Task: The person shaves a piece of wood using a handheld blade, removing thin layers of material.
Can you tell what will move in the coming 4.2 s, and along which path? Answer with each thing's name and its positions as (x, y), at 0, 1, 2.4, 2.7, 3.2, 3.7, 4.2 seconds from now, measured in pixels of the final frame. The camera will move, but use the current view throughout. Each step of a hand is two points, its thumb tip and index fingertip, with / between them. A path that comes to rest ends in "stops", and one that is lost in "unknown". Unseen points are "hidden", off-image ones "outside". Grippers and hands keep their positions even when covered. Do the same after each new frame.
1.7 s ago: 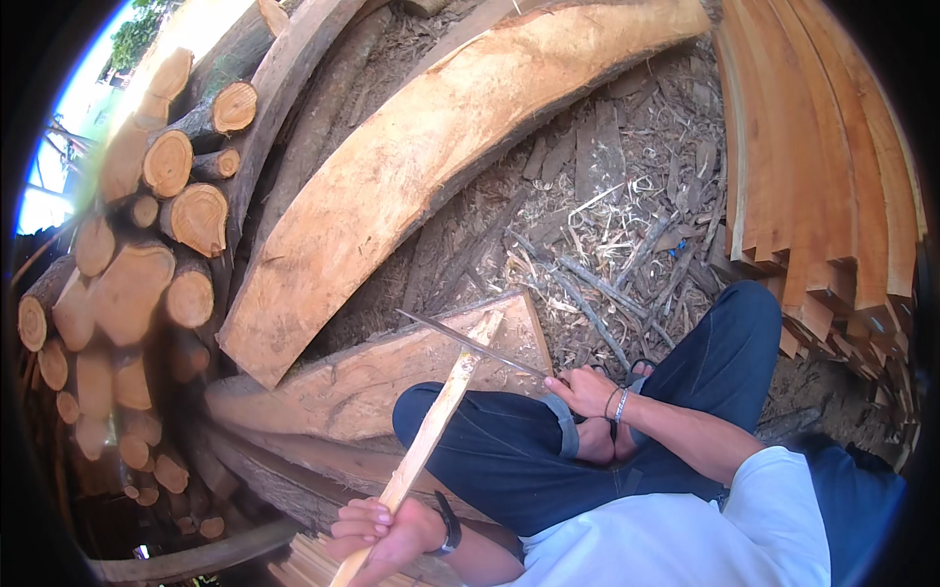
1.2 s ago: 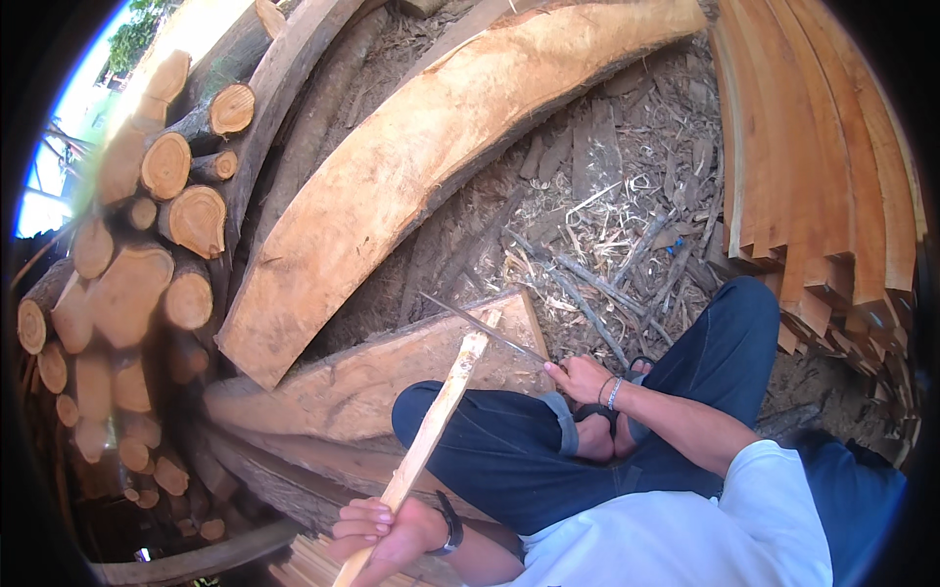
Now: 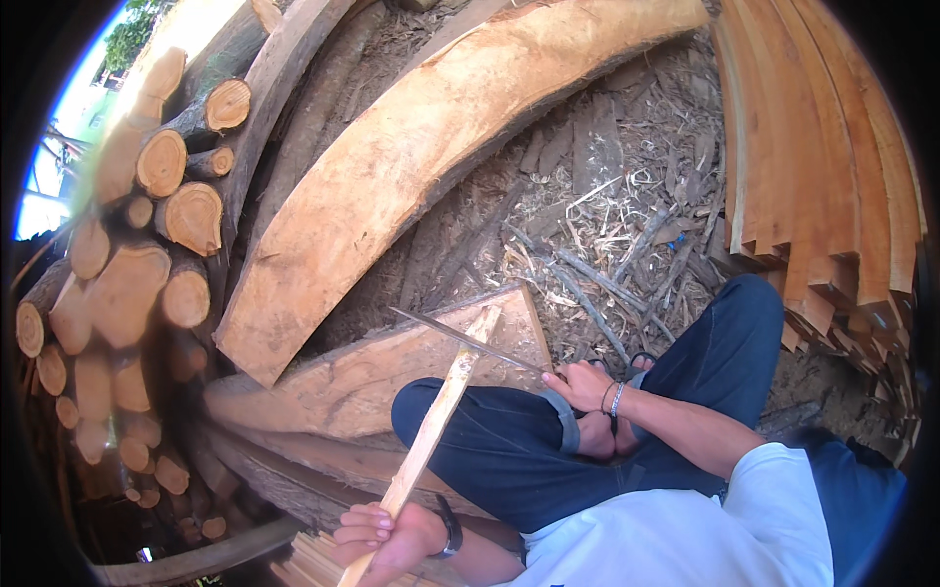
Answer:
long metal knife: (479, 345) (479, 344) (481, 334) (492, 328) (481, 339) (472, 347) (472, 340)

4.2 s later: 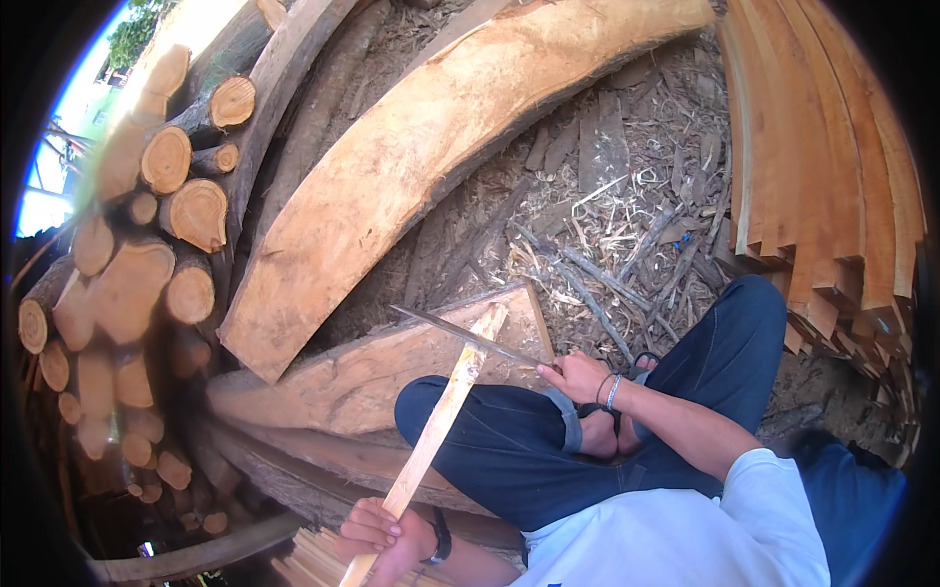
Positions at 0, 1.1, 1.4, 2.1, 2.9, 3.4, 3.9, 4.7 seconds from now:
long pale wooden stick: (426, 445) (432, 447) (431, 447) (430, 445) (399, 443) (412, 448) (412, 449) (420, 460)
long metal knife: (476, 339) (482, 343) (501, 325) (508, 321) (509, 323) (516, 316) (490, 334) (495, 334)
left hand: outside/(377, 551) outside/(383, 551) outside/(385, 553) outside/(381, 550) (307, 574)/(343, 531) outside/(360, 535) outside/(360, 536) outside/(381, 548)
right hand: (540, 370)/(566, 383) (547, 370)/(574, 384) (550, 361)/(573, 378) (556, 355)/(577, 375) (559, 353)/(580, 372) (558, 350)/(577, 370) (547, 366)/(567, 380) (556, 371)/(569, 366)

